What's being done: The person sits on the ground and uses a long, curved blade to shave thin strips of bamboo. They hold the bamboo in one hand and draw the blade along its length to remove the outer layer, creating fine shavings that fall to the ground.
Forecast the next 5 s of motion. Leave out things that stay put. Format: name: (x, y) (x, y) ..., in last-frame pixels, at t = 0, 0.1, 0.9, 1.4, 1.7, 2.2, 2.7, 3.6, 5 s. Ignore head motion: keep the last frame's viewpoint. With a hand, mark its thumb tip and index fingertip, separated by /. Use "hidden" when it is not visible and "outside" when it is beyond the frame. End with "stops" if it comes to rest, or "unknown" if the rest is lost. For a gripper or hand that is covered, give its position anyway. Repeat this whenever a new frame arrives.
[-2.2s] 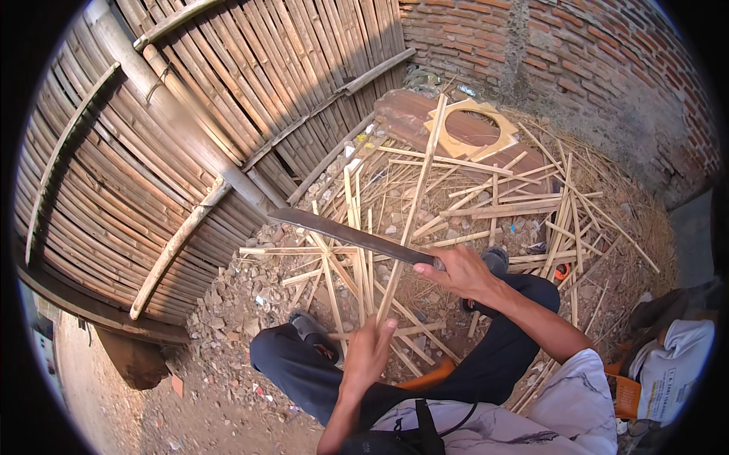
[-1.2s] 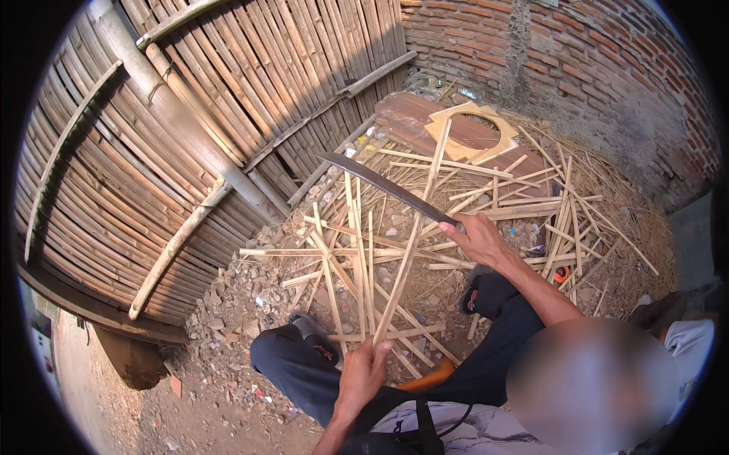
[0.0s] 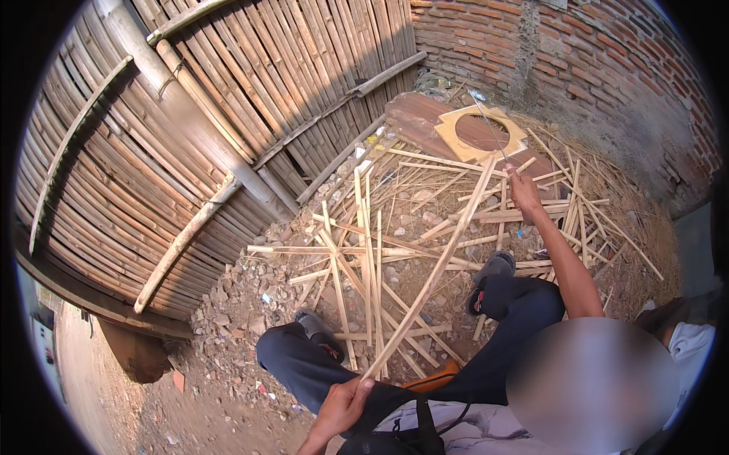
long curved machete: (501, 146) (517, 145) (493, 134) (480, 129) (415, 166) (357, 260) (367, 234) (369, 233) (364, 259)
long bamboo strip: (433, 280) (415, 289) (406, 282) (413, 273) (399, 261) (407, 247) (401, 259) (403, 264) (396, 285)
left hand: (367, 376)/(363, 389) (353, 376)/(349, 392) (339, 372)/(341, 380) (384, 323)/(392, 337) (374, 315)/(380, 337) (385, 307)/(388, 331) (381, 313)/(383, 339) (380, 322)/(381, 346) (367, 341)/(368, 364)
right hand: (505, 167)/(511, 191) (514, 168)/(512, 191) (470, 189)/(474, 190) (468, 194)/(467, 198) (463, 222)/(465, 229) (415, 278)/(431, 265) (423, 260)/(436, 248) (429, 252)/(444, 241) (422, 266)/(437, 248)

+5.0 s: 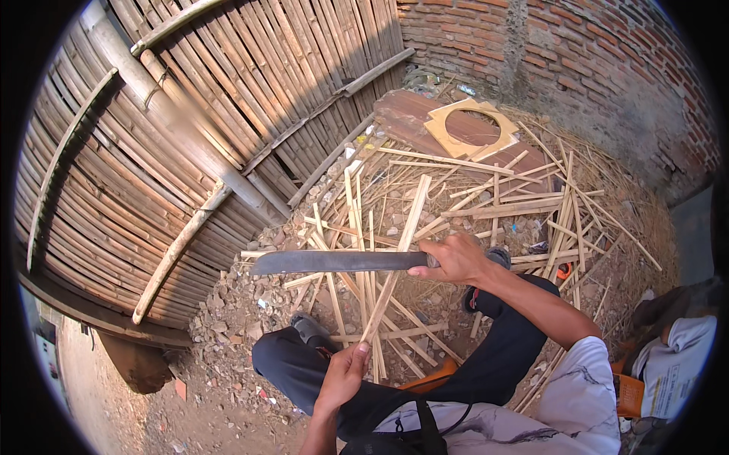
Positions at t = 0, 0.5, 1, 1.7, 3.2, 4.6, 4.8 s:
long curved machete: (355, 262) (440, 135) (345, 282) (345, 265) (363, 205) (352, 250) (350, 249)
long bamboo strip: (388, 287) (356, 303) (390, 264) (397, 253) (388, 274) (396, 273) (395, 275)
left hand: (361, 345)/(364, 368) (335, 359)/(339, 379) (372, 321)/(373, 331) (376, 323)/(375, 330) (368, 326)/(366, 349) (393, 316)/(380, 329) (393, 315)/(383, 328)
right hand: (413, 267)/(429, 248) (472, 183)/(477, 196) (396, 297)/(419, 279) (403, 276)/(423, 264) (418, 241)/(431, 237) (422, 274)/(428, 270) (423, 272)/(426, 267)

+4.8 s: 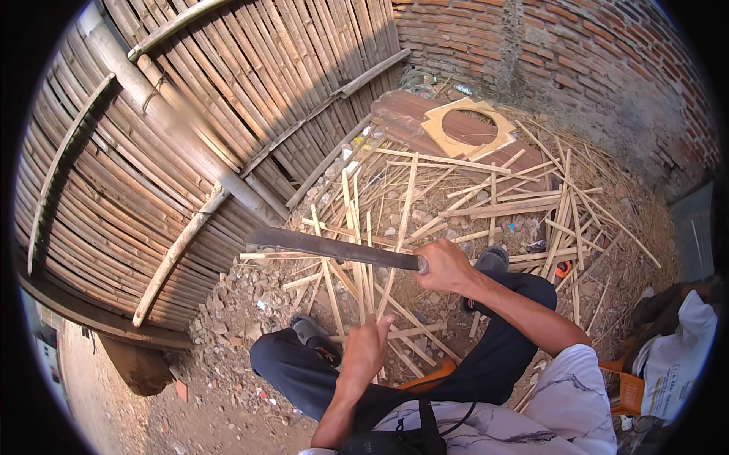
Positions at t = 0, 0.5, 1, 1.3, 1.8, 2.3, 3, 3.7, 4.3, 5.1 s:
long curved machete: (346, 250) (366, 199) (374, 195) (352, 248) (338, 271) (339, 263) (378, 189) (383, 197) (452, 161) (443, 190)
long bamboo strip: (391, 275) (395, 272) (393, 274) (399, 275) (402, 259) (396, 277) (395, 281) (395, 288) (396, 296) (210, 252)
left hand: (389, 315)/(380, 328) (390, 323)/(383, 337) (389, 332)/(379, 345) (388, 330)/(375, 339) (388, 325)/(378, 335) (388, 325)/(376, 335) (383, 338)/(370, 346) (383, 346)/(367, 353) (368, 362)/(354, 366) (184, 248)/(206, 249)
right hand: (419, 272)/(422, 267) (425, 247)/(433, 250) (433, 240)/(439, 239) (428, 260)/(433, 257) (417, 273)/(421, 270) (420, 267)/(427, 264) (439, 235)/(444, 235) (446, 230)/(452, 227) (475, 200)/(482, 202) (477, 217)/(484, 215)

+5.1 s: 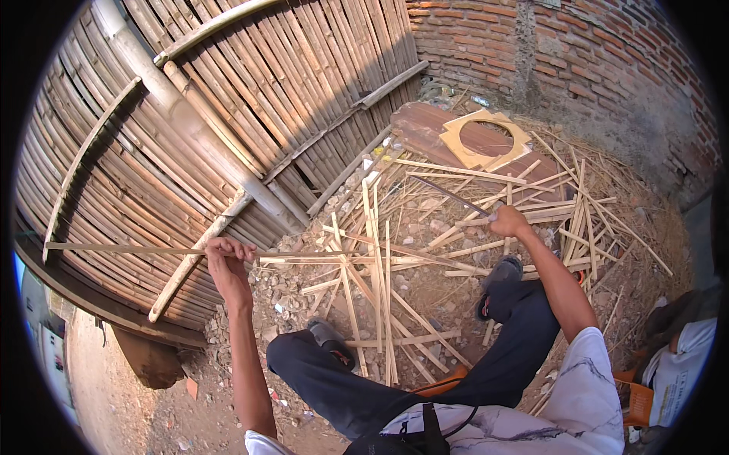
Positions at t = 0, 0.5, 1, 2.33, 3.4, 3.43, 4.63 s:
long curved machete: (458, 199) (449, 190) (445, 192) (489, 95) (360, 232) (360, 231) (432, 156)
long bamboo strip: (233, 253) (370, 250) (375, 239) (336, 185) (397, 274) (397, 274) (384, 310)
left hand: (208, 247)/(229, 250) (381, 250)/(388, 260) (375, 234)/(383, 231) (336, 190)/(334, 207) (381, 305)/(380, 319) (381, 305)/(380, 320) (364, 336)/(366, 357)
right hand: (491, 225)/(497, 224) (482, 228)/(491, 228) (479, 230)/(492, 231) (490, 173)/(488, 179) (417, 248)/(438, 241) (418, 248)/(438, 241) (458, 191)/(485, 213)

